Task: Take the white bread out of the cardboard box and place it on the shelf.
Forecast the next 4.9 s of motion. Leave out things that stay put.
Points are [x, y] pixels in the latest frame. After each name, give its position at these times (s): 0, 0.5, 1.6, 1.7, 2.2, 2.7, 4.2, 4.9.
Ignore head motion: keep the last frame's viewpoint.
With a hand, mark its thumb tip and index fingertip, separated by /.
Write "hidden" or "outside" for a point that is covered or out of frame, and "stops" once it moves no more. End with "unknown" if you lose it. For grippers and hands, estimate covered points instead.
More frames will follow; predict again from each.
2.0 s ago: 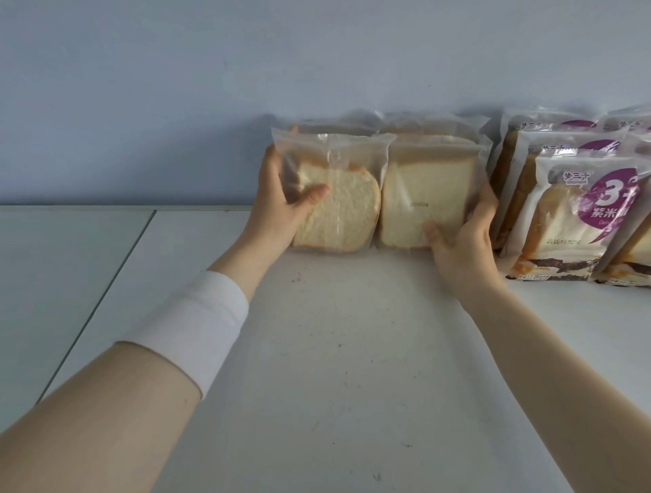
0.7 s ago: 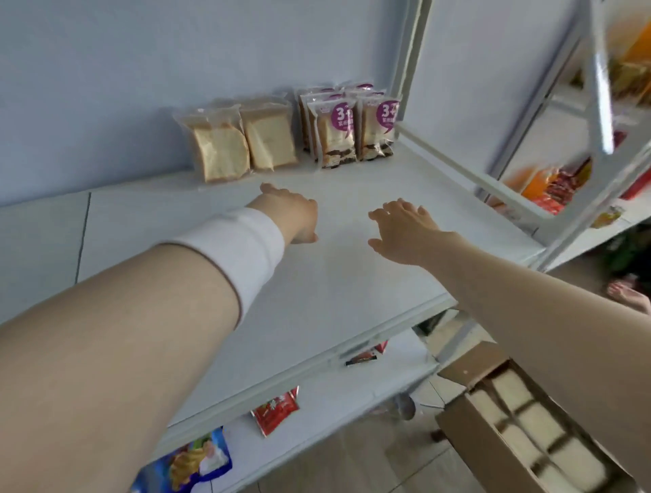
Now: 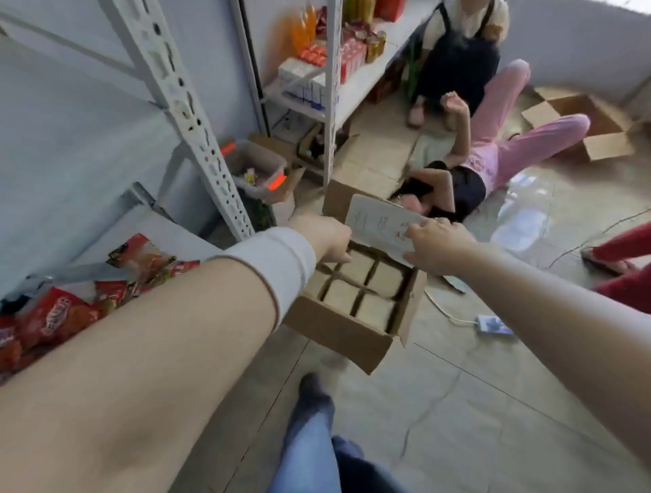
bagged white bread slice: [341, 297] [341, 297] [340, 274] [328, 260] [11, 158] outside outside outside
bagged white bread slice: [374, 311] [374, 311] [386, 296] [388, 291] [238, 199] outside outside outside
left hand: [352, 254]/[341, 239] [344, 293]/[336, 284] [341, 269]/[330, 265] [327, 257]/[316, 253] outside outside outside [176, 176]/[178, 124]
right hand: [400, 251]/[408, 230] [375, 305]/[391, 302] [378, 298]/[393, 305] [381, 295]/[396, 300] [239, 228]/[250, 216] outside outside [236, 176]/[236, 148]

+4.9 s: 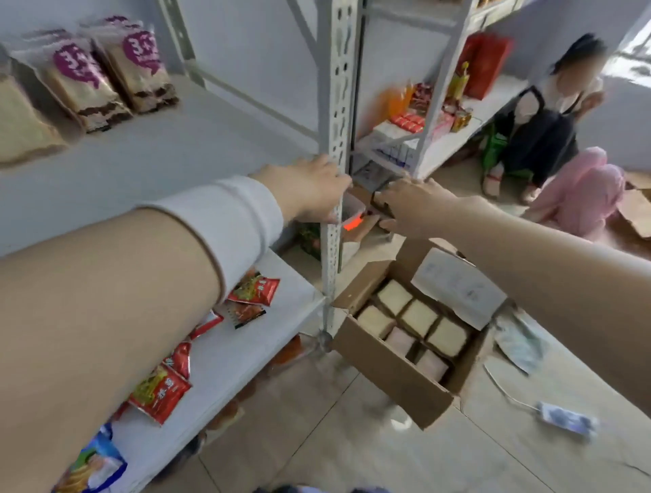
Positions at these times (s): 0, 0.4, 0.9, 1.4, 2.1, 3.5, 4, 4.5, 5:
bagged white bread slice: [419, 317] [419, 317] [419, 317] [420, 316] [400, 306] outside outside outside outside
bagged white bread slice: [448, 337] [448, 337] [448, 337] [445, 335] [442, 346] [13, 130] [6, 124] outside outside
left hand: [341, 214]/[347, 177] [423, 292]/[419, 274] [421, 321]/[409, 309] [421, 312]/[404, 305] [398, 301]/[385, 296] outside outside outside [193, 188]/[190, 164]
right hand: [379, 220]/[378, 198] [472, 307]/[474, 296] [446, 340]/[467, 347] [444, 336]/[465, 346] [444, 347]/[447, 357] [44, 142]/[53, 134] [39, 143]/[54, 125] [50, 134]/[58, 88] [266, 196]/[277, 170]

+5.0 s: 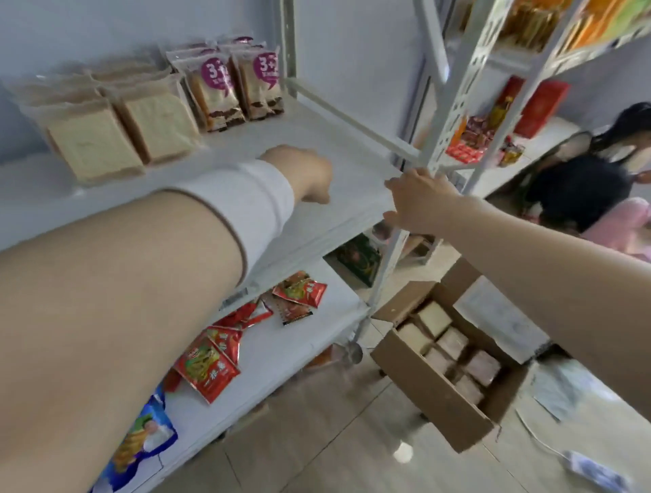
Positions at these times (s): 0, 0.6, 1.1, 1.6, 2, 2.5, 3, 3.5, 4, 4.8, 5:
bagged white bread slice: [433, 318] [433, 318] [433, 318] [437, 320] [431, 309] [439, 268] [106, 259] [105, 186] [106, 163] [98, 163] [98, 163]
bagged white bread slice: [413, 337] [413, 337] [413, 337] [419, 343] [472, 359] [482, 304] [272, 229] [183, 147] [169, 131] stops
left hand: [326, 191]/[320, 171] [484, 325]/[471, 313] [440, 320]/[433, 306] [440, 317]/[430, 303] [437, 303]/[424, 292] [442, 247]/[433, 245] [25, 225]/[44, 228] [55, 160]/[57, 167] [69, 138]/[47, 141] [170, 181]/[164, 136] [253, 220]/[249, 193]
right hand: [385, 207]/[392, 186] [556, 366]/[559, 357] [440, 350]/[444, 359] [419, 345]/[417, 357] [471, 365]/[475, 372] [487, 324]/[483, 313] [281, 246]/[287, 237] [207, 160]/[209, 157] [187, 146]/[203, 137] [235, 176]/[237, 143] [312, 207]/[316, 176]

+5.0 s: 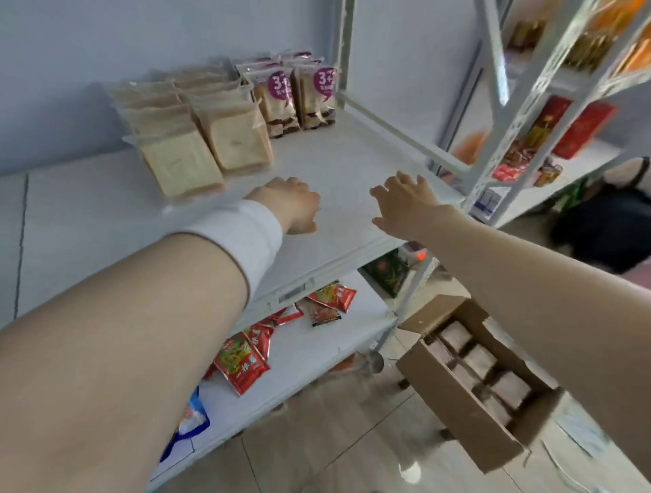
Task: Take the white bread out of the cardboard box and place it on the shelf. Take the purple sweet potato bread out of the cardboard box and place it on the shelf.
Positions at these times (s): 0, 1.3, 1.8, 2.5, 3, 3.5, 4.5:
bagged purple swirl bread slice: [480, 360] [480, 360] [484, 365] [488, 344] [448, 313] [100, 307] [27, 164]
bagged purple swirl bread slice: [497, 410] [497, 410] [489, 409] [520, 393] [503, 332] [246, 263] [88, 141]
left hand: [314, 222]/[310, 197] [493, 375]/[480, 362] [489, 364]/[471, 352] [492, 335]/[479, 327] [471, 291]/[443, 278] [62, 285]/[43, 279] outside
right hand: [371, 214]/[374, 185] [498, 402]/[510, 420] [488, 406]/[502, 423] [517, 391]/[514, 399] [510, 350]/[501, 336] [246, 285]/[249, 262] [88, 150]/[114, 137]

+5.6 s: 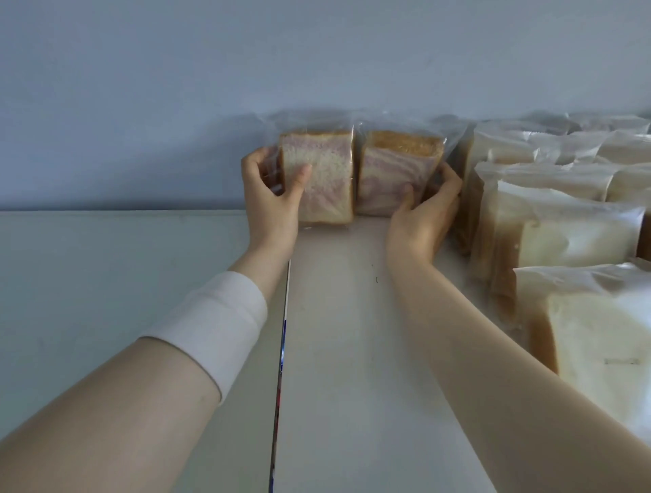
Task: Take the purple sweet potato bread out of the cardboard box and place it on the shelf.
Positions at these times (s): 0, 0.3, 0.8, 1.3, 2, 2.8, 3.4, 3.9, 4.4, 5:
bagged purple swirl bread slice: [317, 177] [318, 177] [323, 179] [321, 223] stops
bagged purple swirl bread slice: [397, 174] [401, 180] [404, 178] [410, 154] stops
left hand: [305, 167]/[274, 152] [306, 167]/[274, 151] [316, 163]/[257, 151] [304, 372]/[283, 309] unknown
right hand: [410, 188]/[440, 163] [427, 193]/[451, 162] [385, 206]/[451, 182] [387, 372]/[392, 300] unknown

